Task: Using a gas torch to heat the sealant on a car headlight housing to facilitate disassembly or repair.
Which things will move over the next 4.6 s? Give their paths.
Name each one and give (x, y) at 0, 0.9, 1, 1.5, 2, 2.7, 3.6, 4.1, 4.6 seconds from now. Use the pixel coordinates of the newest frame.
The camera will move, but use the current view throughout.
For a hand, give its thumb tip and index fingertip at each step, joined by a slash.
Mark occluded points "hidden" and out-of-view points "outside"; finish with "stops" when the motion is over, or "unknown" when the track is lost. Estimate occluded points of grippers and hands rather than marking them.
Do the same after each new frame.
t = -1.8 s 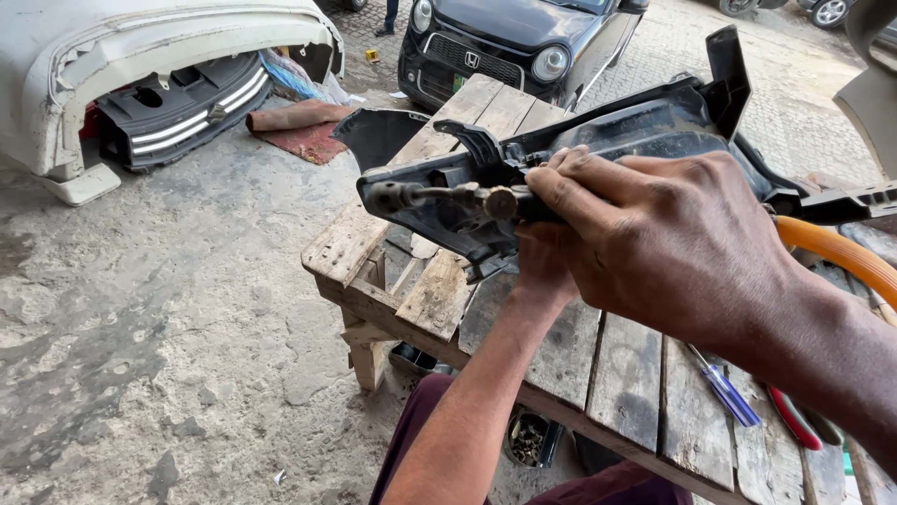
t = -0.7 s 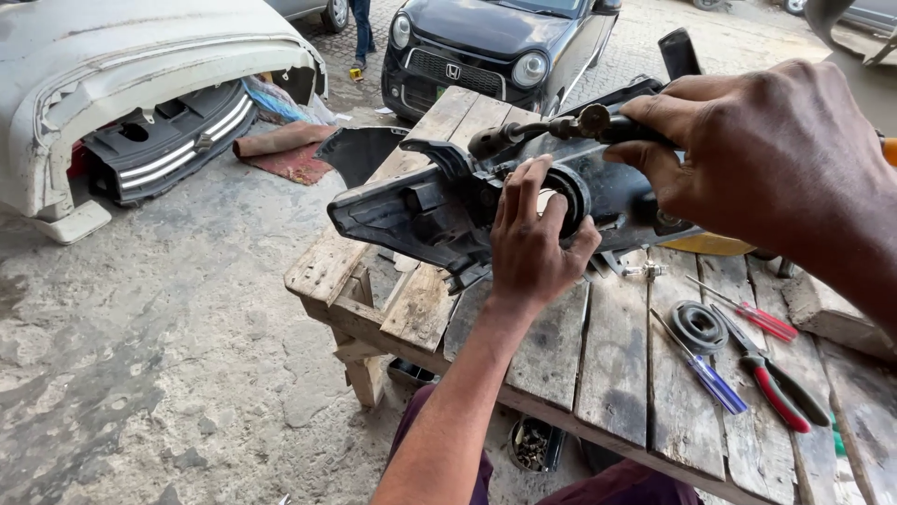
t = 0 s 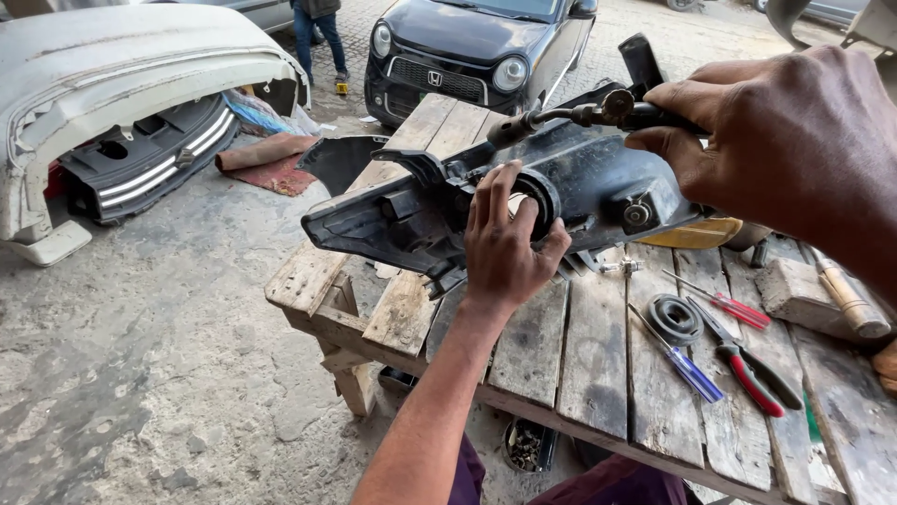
black car headlight housing: (540, 180) (565, 180) (570, 173) (575, 173) (581, 169) (588, 173) (585, 177) (585, 175) (577, 174)
gas torch with orange hose: (614, 108) (796, 102) (830, 104) outside outside outside outside (842, 358) (780, 364)
left hand: (558, 221)/(535, 220) (578, 214)/(543, 219) (580, 215)/(543, 218) (585, 216)/(546, 218) (588, 218)/(547, 218) (592, 215)/(549, 221) (592, 212)/(552, 216) (591, 209)/(550, 214) (587, 206)/(546, 208)
right hand: (627, 147)/(653, 92) (809, 142)/(835, 90) (835, 146)/(864, 97) outside outside outside outside (844, 382)/(865, 358) (779, 383)/(801, 363)

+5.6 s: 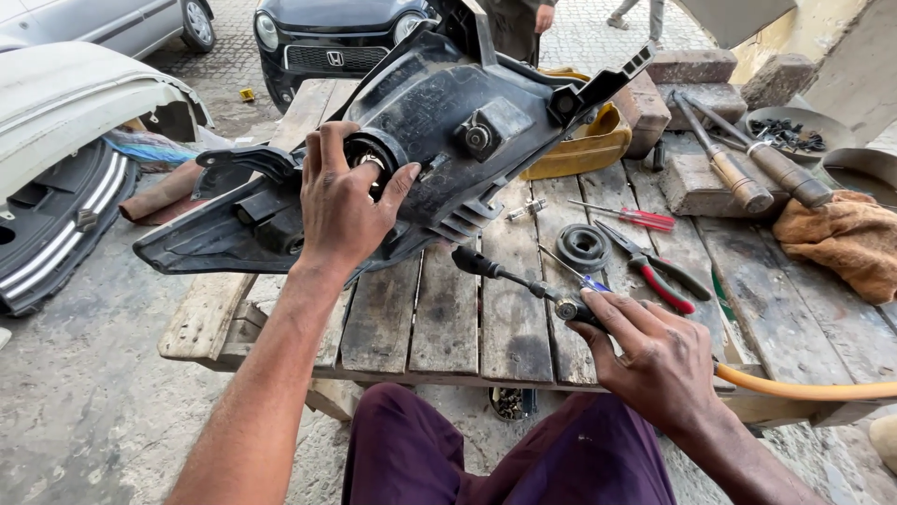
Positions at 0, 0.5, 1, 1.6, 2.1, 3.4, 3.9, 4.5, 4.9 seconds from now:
gas torch with orange hose: (565, 309) (515, 312) (457, 332) (402, 340) (427, 335) (530, 310) (599, 283) (678, 245) (725, 220)
left hand: (416, 170)/(377, 185) (420, 180)/(376, 196) (417, 179)/(366, 206) (416, 179)/(371, 205) (416, 184)/(375, 201) (419, 187)/(377, 202) stops
right hand: (575, 321)/(584, 293) (525, 320)/(532, 296) (465, 340)/(472, 310) (417, 349)/(421, 315) (441, 345)/(448, 314) (539, 316)/(548, 294) (612, 295)/(620, 272) (688, 263)/(699, 236) (724, 235)/(747, 210)

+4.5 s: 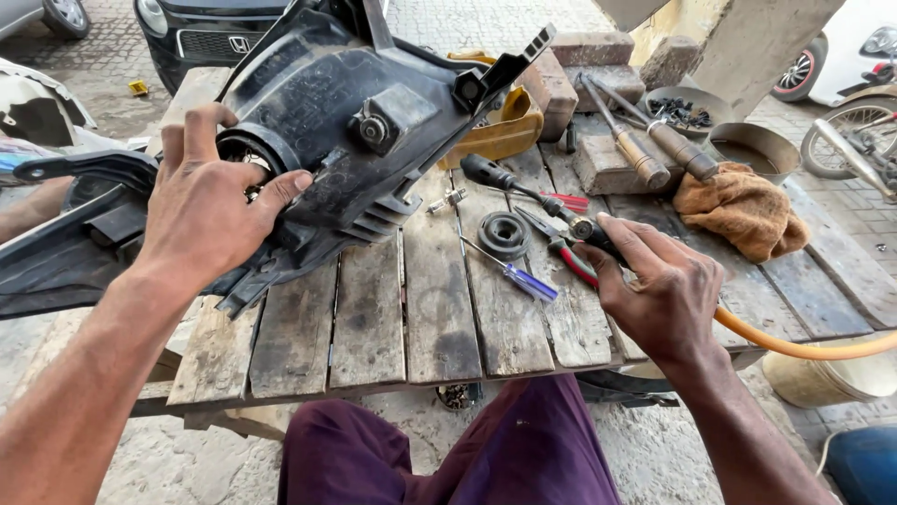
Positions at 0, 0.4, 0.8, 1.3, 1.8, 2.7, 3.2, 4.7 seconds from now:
black car headlight housing: (292, 137) (295, 135) (294, 142) (290, 149) (289, 153) (271, 146) (265, 147) (198, 157)
gas torch with orange hose: (580, 227) (621, 199) (650, 176) (727, 106) (633, 47) outside outside (75, 112)
left hand: (308, 186)/(264, 203) (308, 190)/(263, 207) (308, 196)/(264, 209) (303, 185)/(265, 206) (302, 191)/(265, 208) (287, 189)/(257, 205) (282, 190)/(257, 204) (245, 204)/(224, 208)
right hand: (591, 244)/(599, 217) (621, 214)/(639, 188) (652, 199)/(671, 167) (719, 141)/(735, 107) (639, 87)/(654, 38) (508, 13)/outside outside (125, 156)/(112, 83)

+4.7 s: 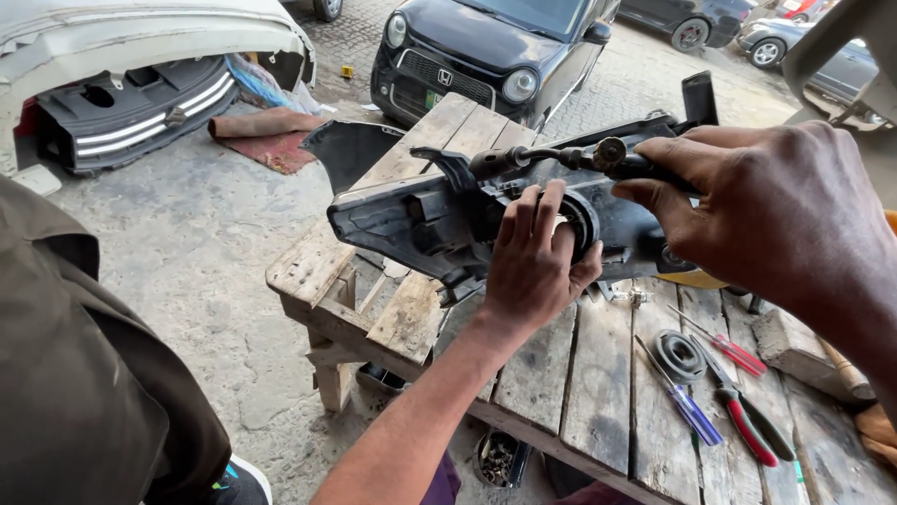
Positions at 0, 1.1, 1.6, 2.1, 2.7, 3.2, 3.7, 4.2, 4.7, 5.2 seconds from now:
black car headlight housing: (582, 196) (538, 160) (543, 173) (556, 186) (559, 182) (540, 162) (539, 164) (576, 198) (592, 199) (603, 201)
gas torch with orange hose: (607, 153) (505, 195) (475, 241) (493, 266) (503, 269) (485, 217) (540, 185) (644, 158) (812, 150) outside
left hand: (600, 245)/(563, 235) (590, 251)/(557, 217) (573, 230)/(569, 203) (561, 226)/(551, 224) (570, 220)/(549, 213) (583, 238)/(559, 186) (583, 240)/(550, 229) (591, 246)/(556, 233) (605, 242)/(564, 237) (614, 238)/(568, 237)
right hand: (626, 195)/(642, 147) (521, 215)/(523, 182) (496, 262)/(488, 220) (533, 283)/(532, 258) (540, 293)/(542, 258) (502, 239)/(498, 198) (556, 207)/(567, 175) (656, 184)/(663, 160) (807, 183)/(827, 145) outside

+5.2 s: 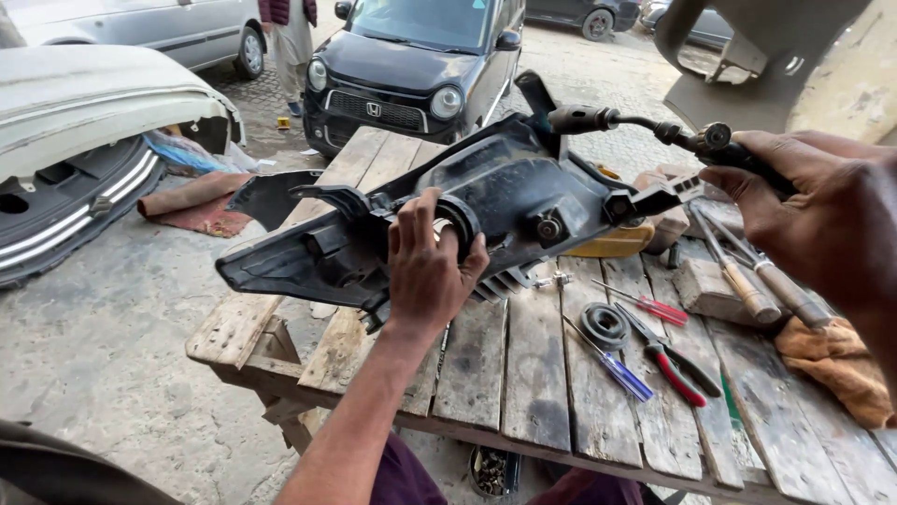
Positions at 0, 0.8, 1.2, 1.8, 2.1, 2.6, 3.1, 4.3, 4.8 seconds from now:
black car headlight housing: (469, 203) (488, 202) (492, 196) (501, 197) (499, 200) (508, 202) (510, 202) (504, 207) (499, 212)
gas torch with orange hose: (713, 137) (775, 218) (781, 240) (812, 298) (788, 307) (761, 327) (712, 345) (616, 377) (572, 384)
left hand: (484, 234)/(452, 242) (496, 231)/(459, 233) (500, 230)/(461, 235) (508, 234)/(464, 231) (508, 235)/(466, 231) (512, 234)/(471, 234) (512, 231)/(470, 234) (505, 237)/(461, 244) (504, 240)/(457, 247)
right hand: (711, 173)/(724, 138) (780, 247)/(795, 211) (779, 266)/(797, 243) (806, 319)/(829, 299) (786, 331)/(808, 307) (760, 347)/(780, 324) (711, 364)/(727, 344) (623, 389)/(637, 369) (583, 393)/(595, 372)

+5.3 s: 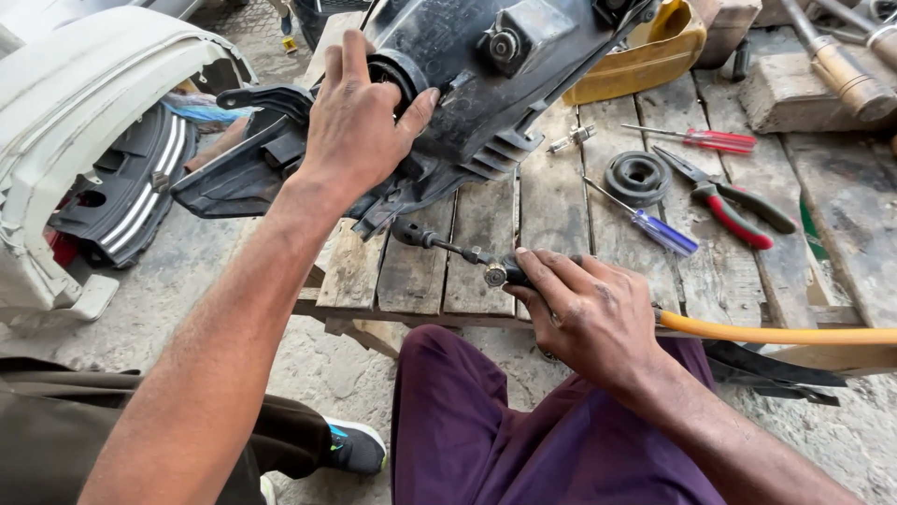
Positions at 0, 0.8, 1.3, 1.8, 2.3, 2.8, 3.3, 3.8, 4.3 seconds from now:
black car headlight housing: (428, 67) (428, 73) (430, 72) (433, 67) (434, 63) (436, 59) (437, 54) (439, 47) (424, 47)
gas torch with orange hose: (495, 275) (396, 295) (444, 284) (509, 270) (574, 247) (665, 201) (804, 138) outside outside
left hand: (437, 94)/(383, 130) (430, 99)/(391, 119) (429, 101)/(397, 114) (434, 101)/(393, 124) (438, 99)/(385, 130) (442, 96)/(387, 118) (443, 99)/(390, 121) (447, 104)/(401, 114) (439, 88)/(398, 111)
right hand: (510, 281)/(519, 251) (422, 299)/(423, 266) (467, 294)/(472, 261) (525, 282)/(535, 253) (584, 256)/(598, 235) (672, 218)/(692, 191) (804, 163)/(841, 124) outside outside

